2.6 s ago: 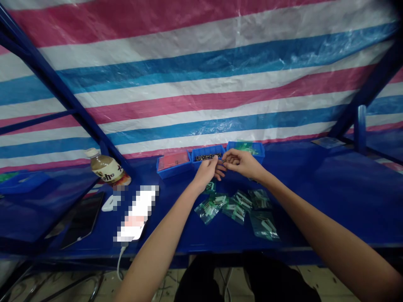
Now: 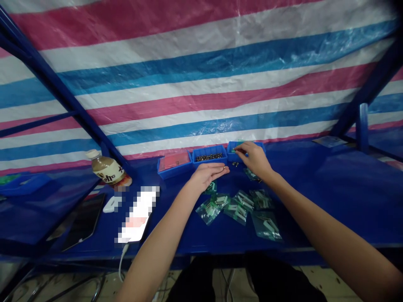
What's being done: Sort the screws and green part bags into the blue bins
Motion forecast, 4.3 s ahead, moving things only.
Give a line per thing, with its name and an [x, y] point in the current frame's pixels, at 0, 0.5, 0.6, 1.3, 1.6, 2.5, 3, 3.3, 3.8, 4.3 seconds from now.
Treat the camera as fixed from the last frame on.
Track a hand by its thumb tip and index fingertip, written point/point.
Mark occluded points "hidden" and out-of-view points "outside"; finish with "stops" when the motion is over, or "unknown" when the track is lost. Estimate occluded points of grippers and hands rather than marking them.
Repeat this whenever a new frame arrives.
left hand: [224, 168]/[226, 165] [208, 153]/[210, 149] [208, 153]/[209, 148] [211, 159]/[215, 150] [217, 162]/[225, 146] [254, 155]/[260, 159] [262, 157]/[258, 160] [262, 156]/[259, 159] [220, 143]/[216, 144] [236, 168]/[240, 163]
right hand: [239, 151]/[236, 151] [236, 145]/[232, 141] [251, 141]/[248, 141] [261, 149]/[264, 140] [264, 151]/[266, 142] [268, 150]/[267, 146] [268, 152]/[267, 146] [268, 151]/[267, 146] stops

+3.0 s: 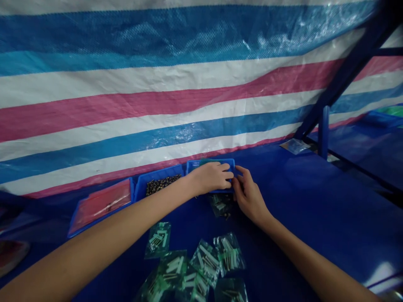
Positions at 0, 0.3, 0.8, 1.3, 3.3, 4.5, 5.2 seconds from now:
few small dark screws: [198, 193] [198, 193] [198, 193] hidden [170, 203] hidden hidden
left hand: [228, 183]/[225, 187] [228, 181]/[225, 184] [171, 173]/[167, 172] [197, 203]/[202, 193] [164, 207]/[169, 201] [150, 186]/[163, 172] [164, 209]/[174, 193]
right hand: [234, 179]/[233, 168] [235, 177]/[234, 167] [233, 174]/[232, 167] [235, 177]/[233, 169] [139, 235]/[121, 232] [209, 178]/[205, 177] [225, 224]/[225, 224]

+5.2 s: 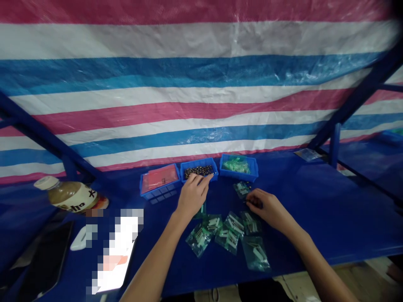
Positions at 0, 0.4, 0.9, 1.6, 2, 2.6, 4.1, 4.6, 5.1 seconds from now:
green part bag: [201, 211] [201, 211] [201, 211] [201, 211] [201, 211] [201, 211] [201, 211] [201, 211] [182, 212]
green part bag: [213, 224] [213, 224] [213, 224] [213, 224] [213, 224] [213, 224] [213, 224] [201, 224] [195, 223]
green part bag: [227, 239] [227, 239] [227, 239] [227, 239] [227, 239] [227, 239] hidden hidden [204, 219]
green part bag: [235, 224] [235, 224] [235, 224] [235, 224] [235, 224] [235, 224] [232, 221] [237, 217] [239, 171]
few small dark screws: [249, 200] [215, 173] hidden hidden hidden hidden hidden hidden hidden
left hand: [207, 184]/[214, 175] [199, 179]/[203, 171] [194, 177]/[198, 168] [204, 184]/[210, 177] [205, 184]/[209, 177] [205, 184]/[209, 177] [219, 232]/[214, 212] [200, 228]/[194, 209] [197, 229]/[200, 217]
right hand: [248, 202]/[247, 202] [216, 176]/[214, 175] [215, 162]/[209, 157] [256, 191]/[244, 183] [254, 191]/[251, 192] [251, 196]/[246, 193] [236, 222]/[232, 205] [242, 215]/[242, 215] [243, 173]/[244, 168]

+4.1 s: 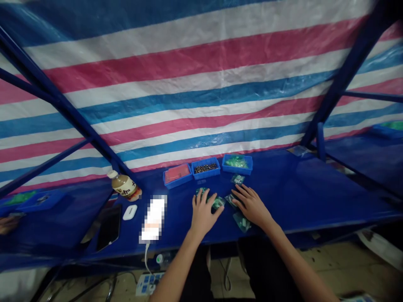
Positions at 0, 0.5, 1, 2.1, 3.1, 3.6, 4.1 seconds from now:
green part bag: [201, 193] [201, 193] [194, 194] [204, 191] [201, 188] [221, 194] hidden
green part bag: [217, 203] [208, 201] [204, 202] [213, 194] stops
green part bag: hidden hidden [210, 198] [226, 179] hidden hidden hidden
green part bag: [231, 200] [233, 195] [232, 162] hidden hidden hidden hidden
left hand: [221, 206]/[217, 194] [207, 201]/[203, 189] [205, 205]/[207, 197] [208, 189]/[210, 194] [201, 191]/[203, 192] [217, 192]/[218, 195] [205, 203]/[202, 198]
right hand: [234, 201]/[231, 189] [236, 193]/[237, 195] [235, 163]/[237, 161] [230, 178]/[232, 178] [216, 198]/[214, 201] [222, 194]/[224, 195] [229, 175]/[230, 174]

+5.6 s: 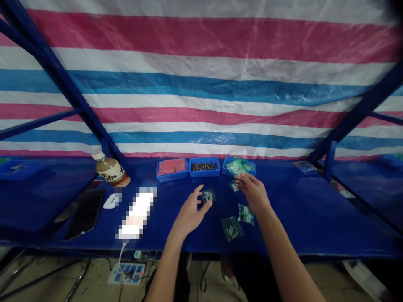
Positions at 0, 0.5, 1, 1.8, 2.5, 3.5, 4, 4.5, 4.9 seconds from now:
green part bag: [208, 195] [212, 197] [211, 187] [239, 167] hidden hidden hidden hidden hidden
green part bag: [232, 228] [232, 228] [232, 228] [232, 228] [228, 216] [212, 187] hidden hidden hidden
green part bag: [234, 185] [234, 185] [234, 185] [234, 185] [234, 185] [234, 185] [232, 186] [231, 187] [217, 192]
left hand: [211, 202]/[204, 187] [213, 204]/[215, 192] [209, 183]/[210, 186] [214, 193]/[214, 196] [223, 214]/[221, 213] [203, 186]/[198, 188] [207, 188]/[205, 193] [211, 193]/[210, 195] [214, 194]/[213, 193]
right hand: [238, 176]/[238, 178] [232, 184]/[231, 187] [222, 190]/[218, 192] [236, 174]/[235, 181] [238, 183]/[237, 187] [217, 186]/[220, 193] [230, 180]/[227, 183] [234, 191]/[232, 187] [225, 189]/[223, 190]

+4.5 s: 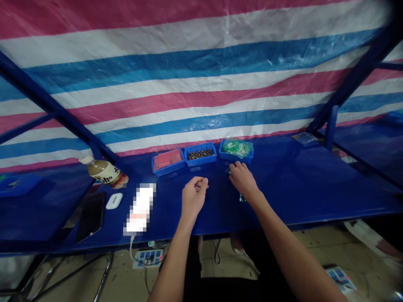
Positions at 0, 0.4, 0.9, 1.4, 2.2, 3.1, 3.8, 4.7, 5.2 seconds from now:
green part bag: [242, 197] [242, 197] [242, 197] [242, 197] [223, 190] [218, 144] [218, 147] hidden hidden
green part bag: [229, 170] [213, 178] [209, 180] hidden hidden hidden hidden hidden hidden
left hand: [208, 180]/[208, 182] [211, 180]/[210, 179] [207, 181]/[206, 180] [202, 180]/[204, 179] [221, 190]/[218, 189] [200, 187]/[197, 182] [203, 189]/[201, 183] [208, 191]/[209, 186] [213, 187]/[212, 185]
right hand: [232, 173]/[230, 171] [221, 173]/[220, 175] [214, 181]/[217, 184] [238, 167]/[239, 172] [223, 188]/[223, 183] [226, 141]/[230, 139] [225, 144]/[226, 139] [241, 152]/[238, 141] [239, 155]/[234, 146]

